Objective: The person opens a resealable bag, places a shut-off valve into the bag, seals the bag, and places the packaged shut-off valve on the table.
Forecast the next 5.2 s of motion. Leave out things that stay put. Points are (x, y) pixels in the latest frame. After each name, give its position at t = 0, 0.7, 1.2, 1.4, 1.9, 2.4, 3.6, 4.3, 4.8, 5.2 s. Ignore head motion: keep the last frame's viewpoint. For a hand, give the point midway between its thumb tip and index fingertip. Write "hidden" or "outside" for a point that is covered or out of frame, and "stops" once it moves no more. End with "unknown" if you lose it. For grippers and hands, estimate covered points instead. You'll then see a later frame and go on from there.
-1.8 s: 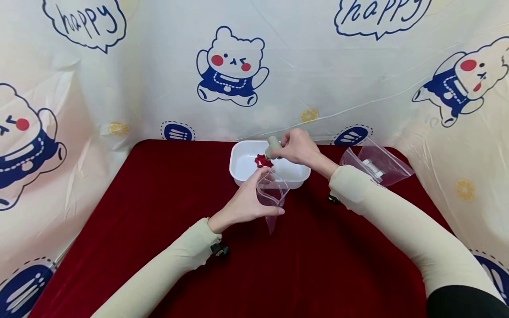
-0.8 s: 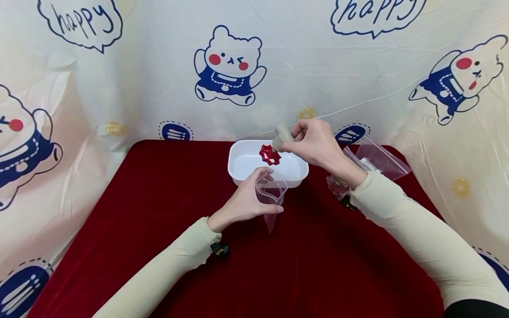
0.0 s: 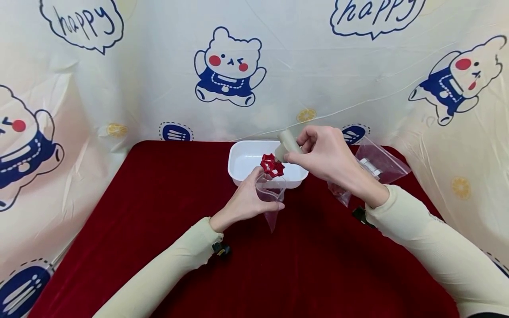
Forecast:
shut-off valve with red handwheel: (283, 152) (283, 165) (279, 170) (278, 170) (275, 173) (271, 175) (268, 179) (265, 183) (265, 187) (264, 189)
clear resealable plastic bag: (272, 198) (273, 198) (273, 199) (273, 199) (274, 197) (272, 197) (271, 203) (269, 206) stops
right hand: (286, 152) (285, 165) (280, 171) (279, 172) (276, 175) (274, 178) (272, 184) (268, 189) stops

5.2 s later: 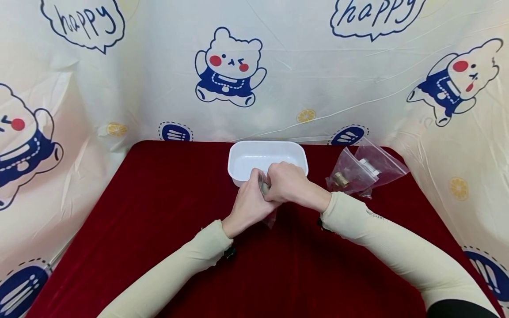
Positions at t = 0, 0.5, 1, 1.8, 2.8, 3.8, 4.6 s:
shut-off valve with red handwheel: (265, 189) (265, 192) (264, 200) (266, 207) (278, 214) (279, 216) (284, 216)
clear resealable plastic bag: (269, 209) (269, 210) (266, 201) (267, 205) (277, 209) (279, 212) (284, 212)
left hand: (267, 190) (268, 192) (266, 194) (258, 203) (264, 205) (268, 210) (259, 201)
right hand: (268, 191) (267, 192) (262, 198) (275, 211) (290, 202) (290, 217) (303, 204)

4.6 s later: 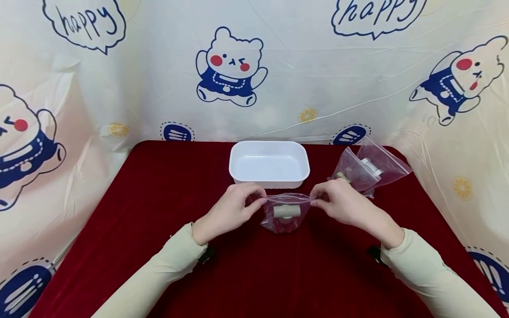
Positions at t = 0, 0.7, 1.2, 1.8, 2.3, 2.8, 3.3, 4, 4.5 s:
right hand: (304, 205) (266, 198) (267, 201) (272, 202) (276, 202) (280, 202) (283, 202) (295, 203) (302, 206)

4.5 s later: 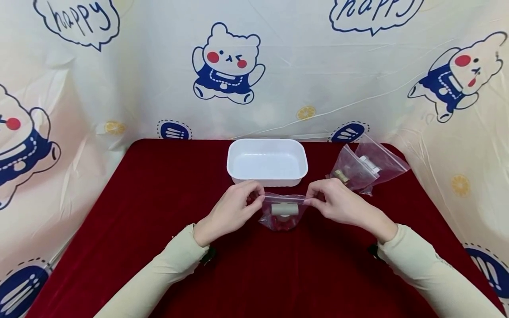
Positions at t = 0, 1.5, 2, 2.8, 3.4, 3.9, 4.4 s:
shut-off valve with red handwheel: (284, 214) (281, 214) (283, 214) (295, 202) (312, 194) (322, 188) (325, 186)
clear resealable plastic bag: (282, 211) (278, 213) (279, 212) (293, 200) (311, 191) (322, 186) (325, 185)
left hand: (256, 198) (255, 198) (257, 197) (252, 192) (248, 189) (245, 189) (244, 188)
right hand: (300, 204) (274, 203) (275, 203) (290, 191) (309, 180) (320, 173) (322, 171)

